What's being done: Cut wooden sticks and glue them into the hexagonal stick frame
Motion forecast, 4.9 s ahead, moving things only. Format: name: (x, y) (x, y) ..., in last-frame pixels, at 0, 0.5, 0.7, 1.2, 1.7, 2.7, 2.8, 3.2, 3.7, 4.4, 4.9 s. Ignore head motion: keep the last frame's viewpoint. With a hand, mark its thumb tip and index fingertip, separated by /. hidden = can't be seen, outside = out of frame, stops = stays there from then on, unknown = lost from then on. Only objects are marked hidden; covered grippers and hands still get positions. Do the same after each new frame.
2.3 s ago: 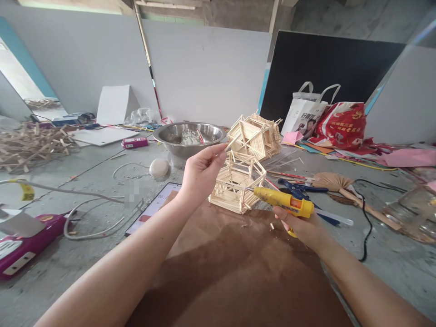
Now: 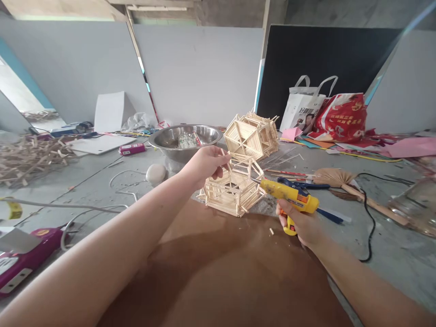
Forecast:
yellow hot glue gun: (292, 199) (291, 199) (290, 199) (289, 200) (289, 199) (284, 209) stops
left hand: (234, 157)/(229, 160) (234, 161)/(231, 156) (237, 166)/(234, 160) (237, 166)/(234, 158) (236, 167)/(234, 160) (236, 169)/(233, 162) stops
right hand: (279, 202)/(280, 213) (278, 200)/(278, 212) (277, 202)/(275, 213) (276, 201)/(275, 213) (277, 202)/(274, 213) (269, 216)/(269, 217) (269, 216)/(269, 218) (271, 212)/(274, 220) (270, 211)/(273, 219) (270, 214)/(270, 219) (270, 215)/(271, 217)

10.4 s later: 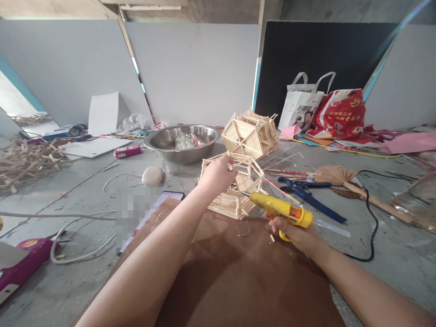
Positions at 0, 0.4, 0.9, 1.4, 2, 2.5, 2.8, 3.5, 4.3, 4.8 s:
right hand: (272, 220)/(270, 221) (271, 220)/(268, 224) (272, 220)/(268, 222) (272, 219)/(272, 226) (271, 219)/(272, 227) (272, 221)/(273, 230) (270, 220)/(266, 216) (272, 220)/(266, 217) (272, 220)/(267, 217) (272, 219)/(272, 227)

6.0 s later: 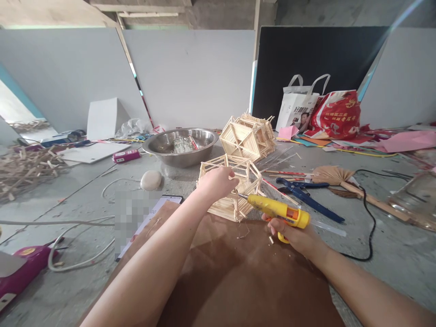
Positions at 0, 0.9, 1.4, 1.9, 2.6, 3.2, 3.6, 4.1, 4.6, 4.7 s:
short thin wooden stick: (238, 178) (236, 189) stops
left hand: (235, 181)/(234, 178) (236, 184)/(235, 192) (239, 184)/(236, 186) stops
right hand: (269, 220)/(272, 230) (270, 220)/(266, 219) (268, 222)/(265, 217) (274, 214)/(273, 219) (270, 213)/(275, 225) (270, 214)/(278, 229) (271, 214)/(280, 230) (271, 212)/(278, 227) stops

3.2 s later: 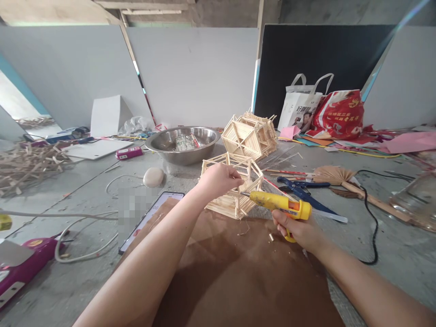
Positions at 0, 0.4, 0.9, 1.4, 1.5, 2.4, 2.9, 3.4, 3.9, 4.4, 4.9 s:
right hand: (271, 211)/(278, 226) (271, 211)/(280, 227) (272, 209)/(278, 225) (271, 211)/(277, 223) (271, 213)/(276, 222) (269, 216)/(266, 212) (270, 217)/(266, 212) (273, 214)/(268, 212) stops

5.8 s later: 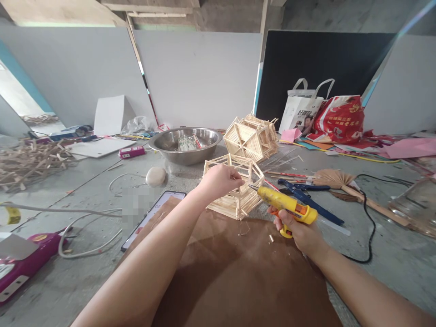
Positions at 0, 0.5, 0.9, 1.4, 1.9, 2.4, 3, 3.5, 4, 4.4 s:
yellow hot glue gun: (290, 206) (290, 207) (290, 206) (289, 207) (288, 207) (282, 210) (273, 224) (273, 224) (278, 217) (282, 210)
right hand: (278, 211)/(271, 213) (278, 211)/(270, 212) (278, 211)/(271, 212) (277, 212)/(270, 214) (275, 211)/(267, 213) (270, 216)/(266, 217) (264, 235)/(263, 233) (263, 236)/(264, 235) (268, 228)/(266, 226) (270, 216)/(266, 216)

